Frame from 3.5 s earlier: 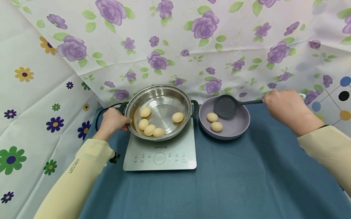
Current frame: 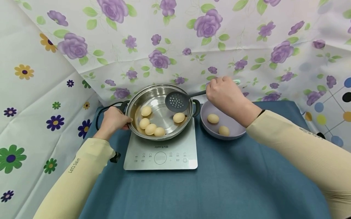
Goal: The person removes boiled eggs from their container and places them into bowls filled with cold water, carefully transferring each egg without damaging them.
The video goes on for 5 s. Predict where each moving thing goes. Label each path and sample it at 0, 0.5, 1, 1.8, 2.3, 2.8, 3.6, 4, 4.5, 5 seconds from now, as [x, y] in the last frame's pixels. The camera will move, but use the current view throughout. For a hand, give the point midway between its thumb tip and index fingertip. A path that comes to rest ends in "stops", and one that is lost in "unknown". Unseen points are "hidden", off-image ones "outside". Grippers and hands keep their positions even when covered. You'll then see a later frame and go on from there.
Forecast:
gray slotted spoon with mint handle: [192, 96] [192, 101] [191, 107] [186, 117] [186, 117] [185, 117] [186, 116] [190, 111] [198, 102] [210, 98]
light brown egg: [179, 117] [178, 119] [175, 126] [168, 132] [165, 129] [164, 128] [164, 125] [165, 118] [173, 108] [185, 102]
right hand: [213, 90] [210, 94] [212, 98] [211, 109] [209, 112] [209, 113] [212, 112] [216, 108] [226, 102] [239, 98]

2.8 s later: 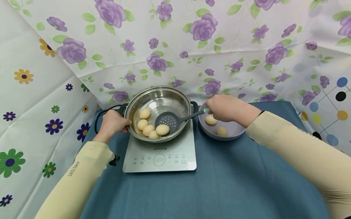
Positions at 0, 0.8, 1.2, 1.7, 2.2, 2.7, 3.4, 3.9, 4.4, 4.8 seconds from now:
gray slotted spoon with mint handle: [183, 119] [184, 117] [188, 112] [196, 103] [207, 99] [220, 99] [242, 106] [245, 110] stops
light brown egg: [162, 130] [163, 127] [163, 120] [171, 110] [183, 104] [196, 104] [217, 108] [220, 111] [223, 112] [224, 115]
right hand: [206, 114] [209, 113] [213, 109] [223, 103] [235, 99] [247, 101] [268, 110] [270, 112] [271, 112] [272, 114]

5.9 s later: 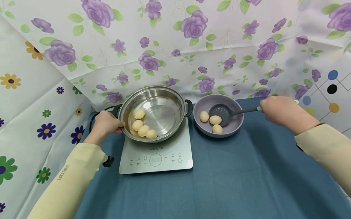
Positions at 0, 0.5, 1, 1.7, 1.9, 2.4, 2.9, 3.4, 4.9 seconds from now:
gray slotted spoon with mint handle: [236, 113] [235, 112] [237, 108] [237, 106] [237, 106] [239, 104] [240, 101] [238, 95] [182, 106]
right hand: [260, 113] [261, 110] [263, 106] [262, 104] [262, 104] [264, 103] [268, 101] [269, 100] [209, 104]

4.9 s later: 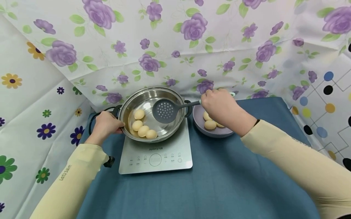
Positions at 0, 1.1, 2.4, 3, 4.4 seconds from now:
gray slotted spoon with mint handle: [182, 106] [174, 119] [170, 123] [174, 121] [210, 98]
light brown egg: [151, 134] [147, 136] [151, 135] [157, 130] [193, 103]
right hand: [208, 104] [195, 113] [194, 118] [196, 117] [238, 100]

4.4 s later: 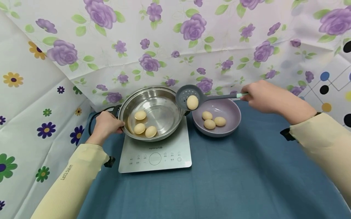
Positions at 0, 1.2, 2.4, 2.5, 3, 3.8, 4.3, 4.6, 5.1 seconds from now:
gray slotted spoon with mint handle: [209, 97] [235, 99] [236, 104] stops
light brown egg: [192, 102] [217, 102] [215, 108] [215, 108] [215, 110] [216, 110] [216, 111] stops
right hand: [237, 99] [261, 103] [259, 107] [259, 107] [260, 111] [259, 110] [259, 109] [260, 107] [258, 105]

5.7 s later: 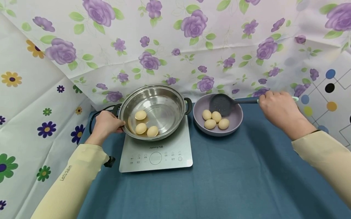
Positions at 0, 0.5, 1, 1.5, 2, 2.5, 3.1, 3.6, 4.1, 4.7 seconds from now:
gray slotted spoon with mint handle: [238, 101] [239, 99] [237, 91] [220, 81] [196, 87] [180, 94] [173, 106] [172, 114] [172, 119] [171, 122]
right hand: [263, 103] [267, 101] [268, 97] [249, 89] [225, 93] [206, 98] [194, 105] [192, 110] [192, 113] [194, 118]

